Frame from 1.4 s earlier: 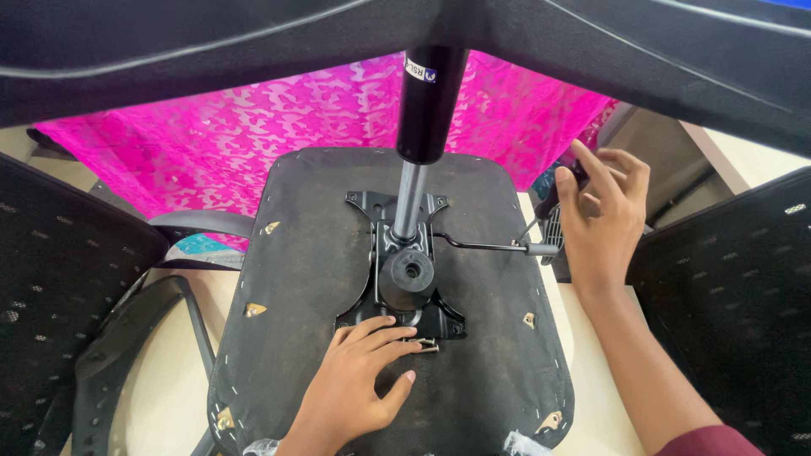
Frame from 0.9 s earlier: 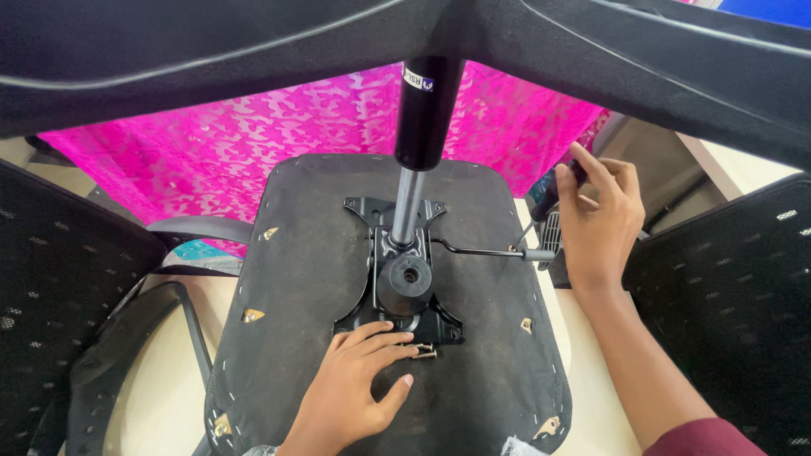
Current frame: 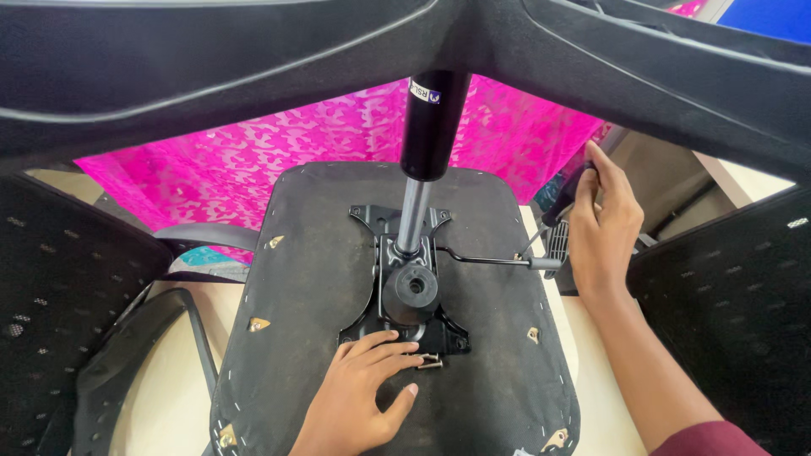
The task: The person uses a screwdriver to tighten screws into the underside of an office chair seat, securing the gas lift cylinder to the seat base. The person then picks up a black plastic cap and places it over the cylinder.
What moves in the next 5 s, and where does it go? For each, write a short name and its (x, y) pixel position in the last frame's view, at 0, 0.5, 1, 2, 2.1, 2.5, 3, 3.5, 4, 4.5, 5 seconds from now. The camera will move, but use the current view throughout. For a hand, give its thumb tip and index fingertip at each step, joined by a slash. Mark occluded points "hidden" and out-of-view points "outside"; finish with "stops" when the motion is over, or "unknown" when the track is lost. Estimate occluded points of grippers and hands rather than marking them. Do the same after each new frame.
left hand: (411, 390)/(415, 364) (411, 389)/(416, 363) (412, 392)/(416, 364) (420, 386)/(412, 335) (420, 388)/(413, 339) (415, 388)/(409, 338) (409, 384)/(404, 336) stops
right hand: (586, 169)/(591, 142) (577, 160)/(586, 138) (564, 168)/(578, 145) (564, 168)/(575, 155) (576, 159)/(581, 140) (569, 167)/(579, 148) (568, 166)/(576, 149) (568, 163)/(583, 134) (581, 176)/(586, 154) (578, 171)/(587, 151) (565, 178)/(578, 162)

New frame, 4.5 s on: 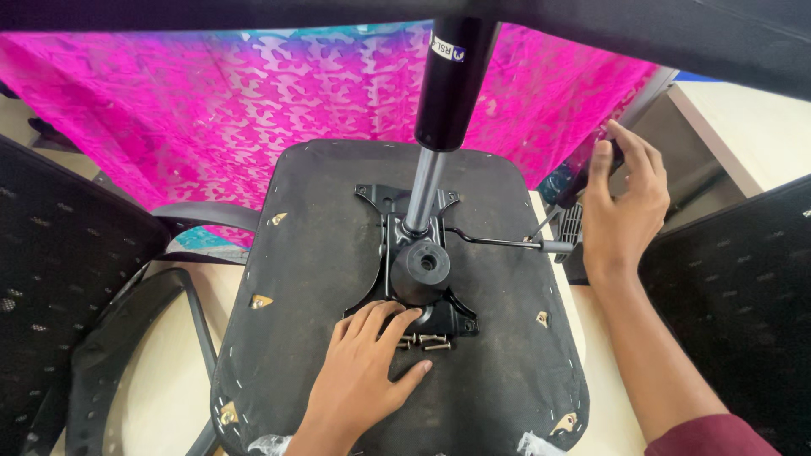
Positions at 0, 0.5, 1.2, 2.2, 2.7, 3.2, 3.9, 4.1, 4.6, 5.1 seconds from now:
left hand: (425, 367)/(415, 311) (424, 367)/(414, 311) (424, 365)/(414, 311) (423, 366)/(415, 312) (421, 365)/(413, 311) (420, 362)/(412, 312) (430, 345)/(362, 273) (434, 344)/(363, 273) stops
right hand: (604, 141)/(614, 121) (590, 150)/(602, 134) (592, 142)/(604, 122) (593, 141)/(610, 116) (612, 141)/(622, 112) (609, 132)/(615, 102) (597, 141)/(613, 119) (607, 138)/(620, 113) (598, 142)/(618, 118) (595, 142)/(608, 124)

